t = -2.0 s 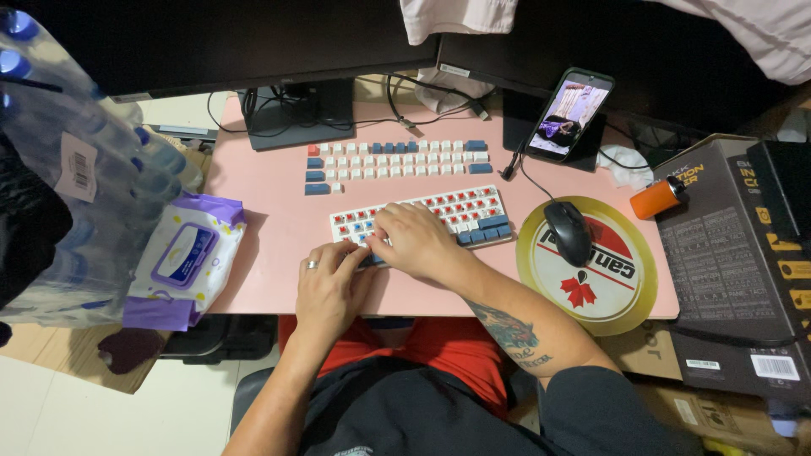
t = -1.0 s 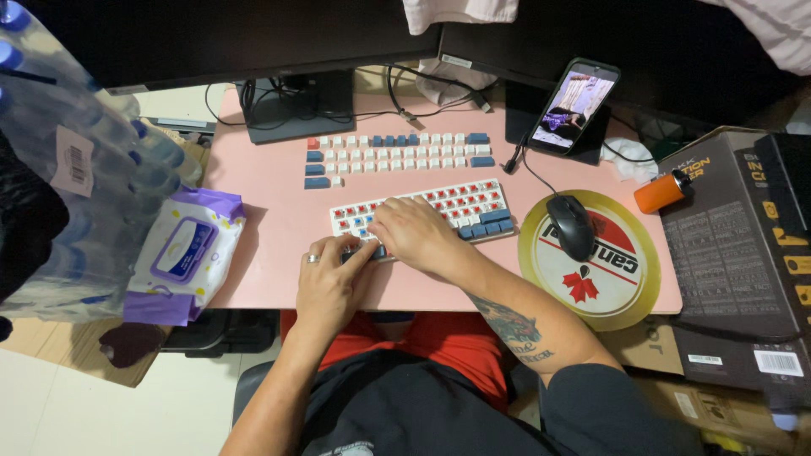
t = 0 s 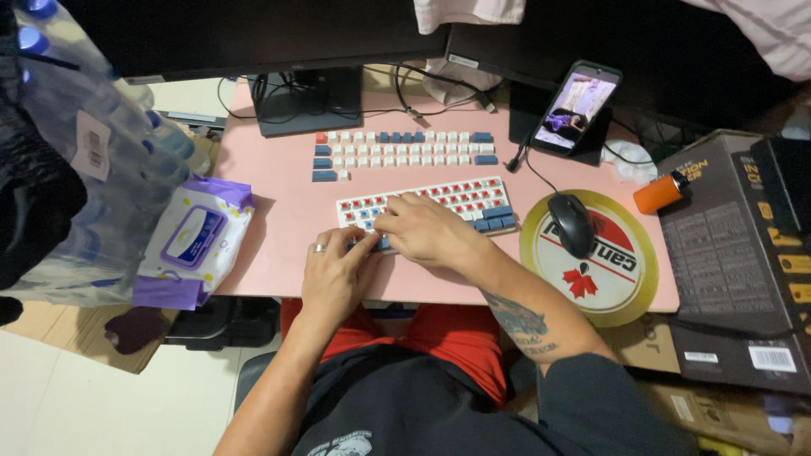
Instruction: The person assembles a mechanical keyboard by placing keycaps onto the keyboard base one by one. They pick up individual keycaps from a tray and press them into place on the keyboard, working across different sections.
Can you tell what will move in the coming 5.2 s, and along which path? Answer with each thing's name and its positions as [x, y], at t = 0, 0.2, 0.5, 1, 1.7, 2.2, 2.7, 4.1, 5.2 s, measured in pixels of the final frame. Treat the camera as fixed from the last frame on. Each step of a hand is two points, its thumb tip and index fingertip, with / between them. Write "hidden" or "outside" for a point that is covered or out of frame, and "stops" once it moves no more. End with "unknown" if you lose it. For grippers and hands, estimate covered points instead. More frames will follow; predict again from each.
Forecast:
right hand: [390, 236]/[379, 227] [394, 235]/[380, 227] [393, 231]/[382, 228] [388, 237]/[383, 228] [389, 238]/[382, 230] [392, 237]/[384, 229] [390, 236]/[396, 226] [387, 239]/[388, 231] [390, 238]/[390, 230]

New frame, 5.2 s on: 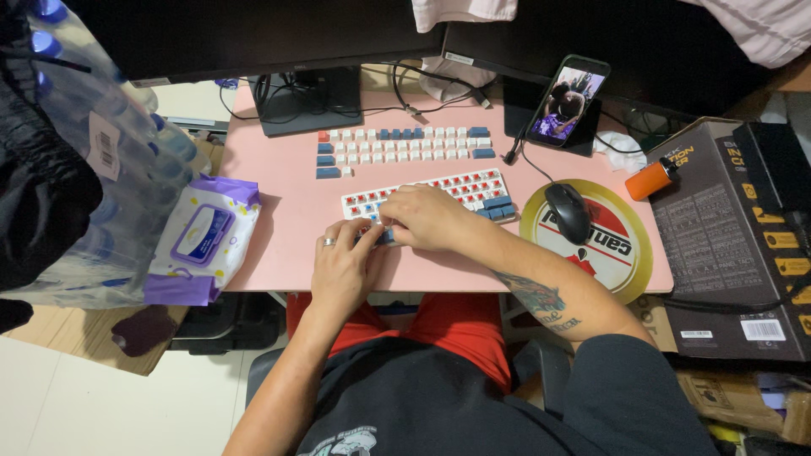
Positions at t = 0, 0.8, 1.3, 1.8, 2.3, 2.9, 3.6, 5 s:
small white keycap: hidden hidden hidden [386, 221] [366, 172] [357, 173] stops
right hand: [394, 230]/[393, 223] [394, 232]/[394, 225] [395, 232]/[393, 225] [389, 221]/[389, 215] [370, 177]/[370, 171] [363, 173]/[365, 173] [371, 160]/[367, 158] [415, 235]/[407, 217]

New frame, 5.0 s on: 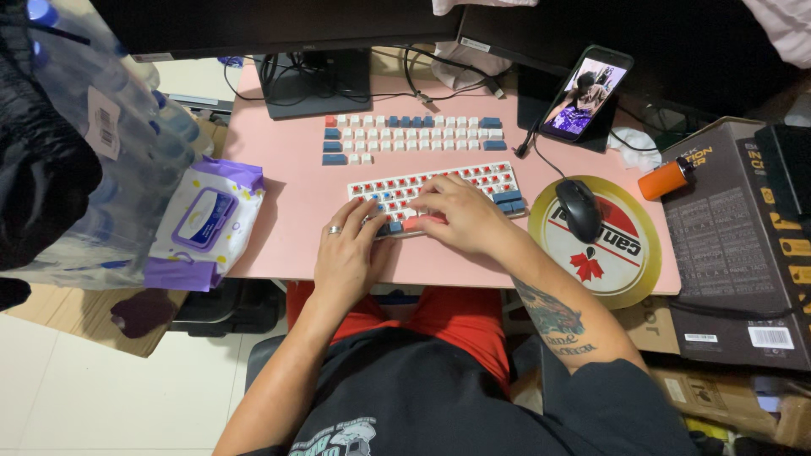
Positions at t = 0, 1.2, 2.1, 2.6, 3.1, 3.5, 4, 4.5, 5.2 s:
left hand: [388, 242]/[382, 215] [394, 243]/[379, 220] [388, 250]/[404, 221] stops
right hand: [421, 225]/[413, 206] [406, 243]/[412, 212] [408, 210]/[412, 211] [404, 208]/[410, 207] [410, 220]/[403, 218] [393, 241]/[396, 216] [394, 233]/[390, 209] [396, 240]/[398, 214] [416, 214]/[422, 214]

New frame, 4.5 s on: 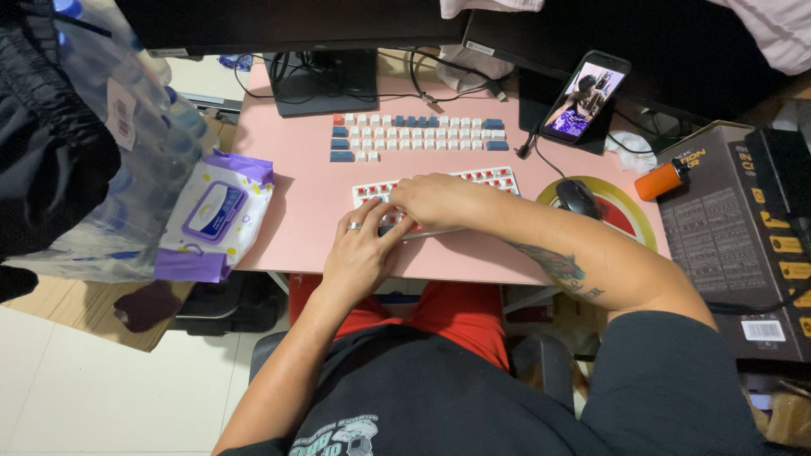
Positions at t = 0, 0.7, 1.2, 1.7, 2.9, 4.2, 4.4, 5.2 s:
small white keycap: hidden [418, 215] [417, 216] [417, 215] [416, 214] [390, 161] stops
right hand: [403, 236]/[405, 212] [424, 211]/[429, 212] [420, 211]/[427, 210] [419, 216]/[426, 210] [421, 227]/[424, 213] [392, 164]/[392, 159] [392, 154]/[394, 152] [392, 159]/[394, 152]

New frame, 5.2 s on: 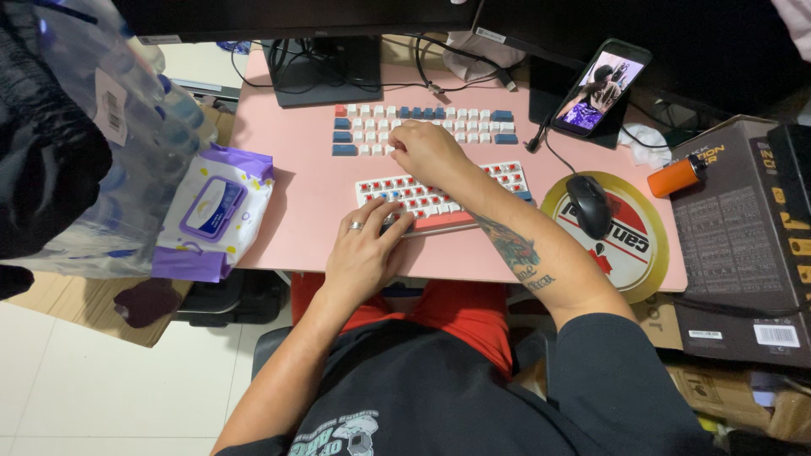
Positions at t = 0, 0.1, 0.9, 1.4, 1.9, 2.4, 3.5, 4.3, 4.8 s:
left hand: [401, 244]/[408, 214] [401, 244]/[408, 215] [401, 244]/[408, 213] [401, 243]/[408, 214] [402, 244]/[408, 214] [403, 244]/[408, 214] [425, 249]/[430, 223] stops
right hand: [394, 152]/[396, 144] [396, 152]/[395, 142] [381, 150]/[382, 146] [393, 154]/[398, 149] [389, 152]/[395, 149] [389, 150]/[394, 142] [435, 215]/[433, 202] [425, 200]/[433, 200] [421, 198]/[433, 198]

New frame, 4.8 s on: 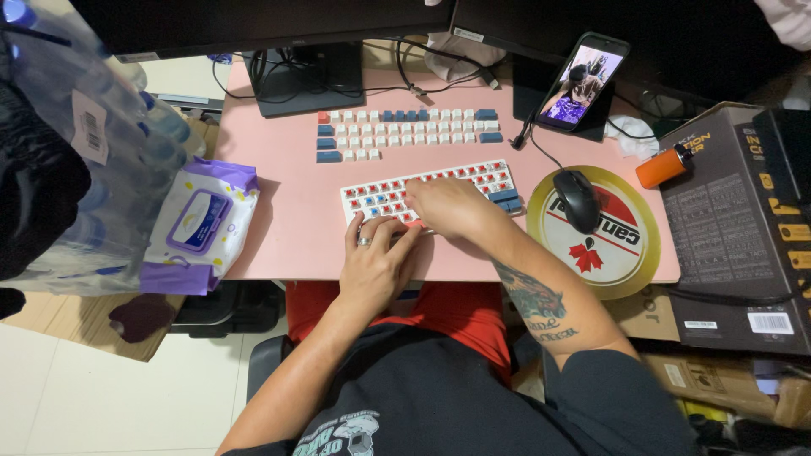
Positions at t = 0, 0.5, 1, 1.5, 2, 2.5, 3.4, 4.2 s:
right hand: [409, 200]/[421, 199] [410, 202]/[420, 201] [419, 211]/[419, 207] [412, 202]/[417, 202] [423, 207]/[420, 204] [413, 215]/[420, 205] [416, 217]/[417, 201] [404, 213]/[403, 199]

